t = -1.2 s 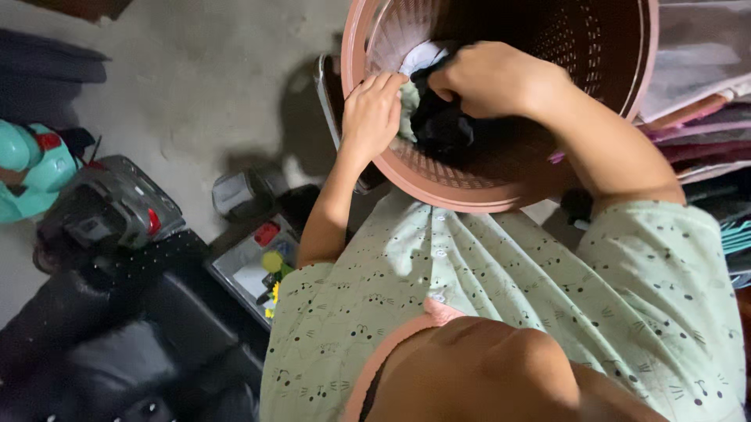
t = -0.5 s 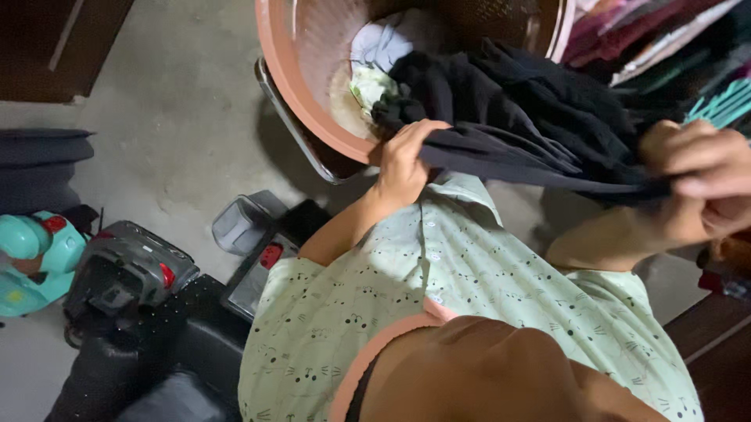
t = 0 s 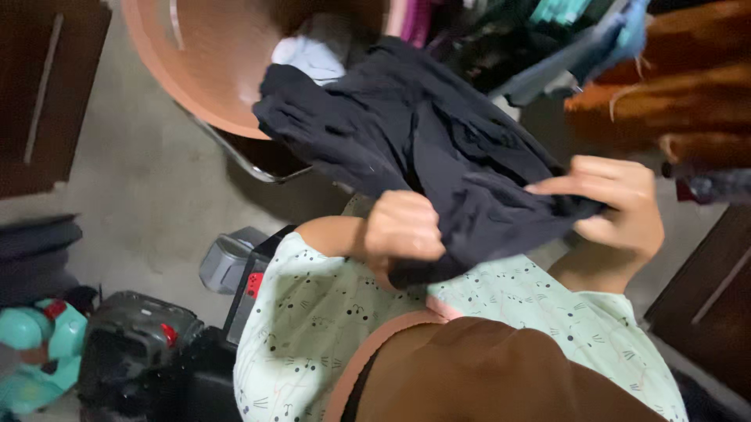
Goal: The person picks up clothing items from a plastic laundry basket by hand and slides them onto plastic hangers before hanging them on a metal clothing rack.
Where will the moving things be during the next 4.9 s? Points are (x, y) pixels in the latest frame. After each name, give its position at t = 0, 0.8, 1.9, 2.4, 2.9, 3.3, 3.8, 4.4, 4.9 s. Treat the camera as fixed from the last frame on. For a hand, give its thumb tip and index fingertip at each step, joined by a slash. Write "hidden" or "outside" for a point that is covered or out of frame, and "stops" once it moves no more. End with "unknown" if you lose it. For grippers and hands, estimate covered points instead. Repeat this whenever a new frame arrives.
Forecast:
black garment: (422, 158) (605, 188) (629, 131) (665, 67) (655, 70) (661, 60) (645, 55) (636, 49) (638, 54)
left hand: (416, 261)/(432, 244) (546, 126)/(576, 107) (632, 119)/(627, 117) (640, 107)/(645, 98) (643, 65)/(637, 62) (644, 57)/(636, 57) (634, 55)/(625, 56) (627, 52)/(616, 52) (626, 53)/(617, 52)
right hand: (556, 227)/(538, 187) (677, 226)/(685, 222) (706, 123)/(736, 100) outside (743, 70)/outside (737, 73)/outside (745, 59)/outside (676, 78)/(703, 69) (677, 94)/(685, 91)

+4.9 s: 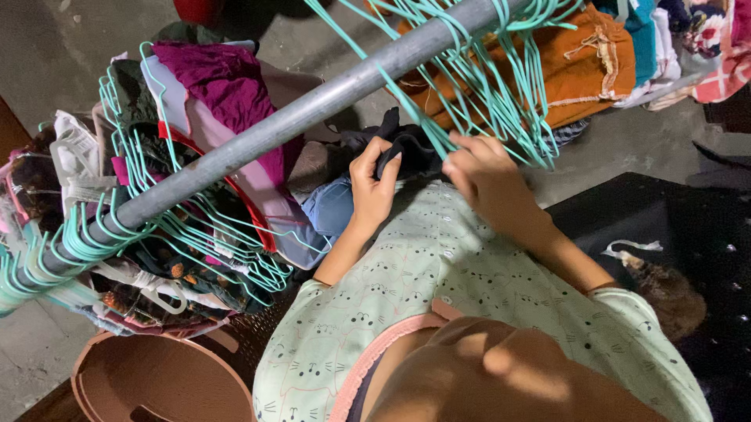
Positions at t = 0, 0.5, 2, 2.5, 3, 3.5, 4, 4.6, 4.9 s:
black garment: (405, 147) (416, 151) (474, 190) (466, 195) (472, 199) (499, 205) (491, 209) (483, 191) (505, 195)
teal plastic hanger: (393, 84) (419, 126) (548, 165) (501, 167) (506, 181) (497, 195) (497, 191) (474, 197) (513, 217)
left hand: (398, 155)/(391, 160) (403, 153)/(396, 160) (467, 186)/(471, 156) (405, 193)/(409, 169) (388, 183)/(378, 177) (436, 185)/(430, 180) (476, 204)/(473, 192) (437, 211)/(435, 209) (478, 226)/(480, 213)
right hand: (449, 170)/(452, 162) (455, 173)/(451, 158) (569, 137)/(553, 150) (547, 162)/(532, 162) (545, 184)/(539, 190) (503, 204)/(495, 194) (491, 194)/(485, 189) (580, 164)/(578, 151) (536, 211)/(527, 202)

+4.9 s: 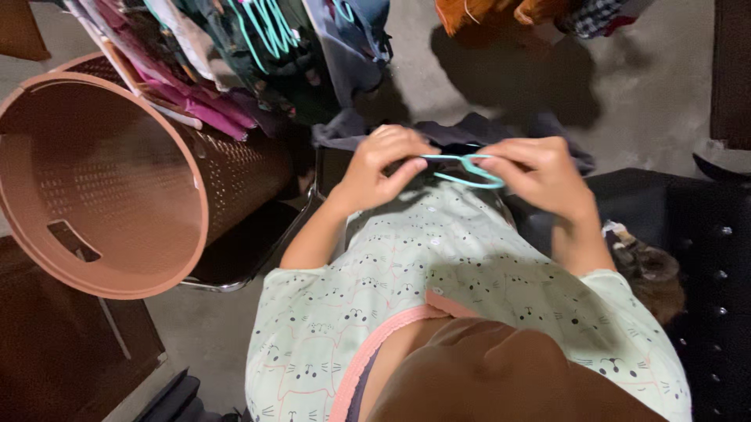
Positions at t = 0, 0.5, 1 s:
black garment: (458, 136) (493, 116) (458, 7)
teal plastic hanger: (460, 162) (534, 91) outside
left hand: (421, 162)/(426, 148) (403, 152)/(402, 117) (409, 109)/(399, 61)
right hand: (486, 162)/(480, 150) (555, 110)/(546, 115) outside

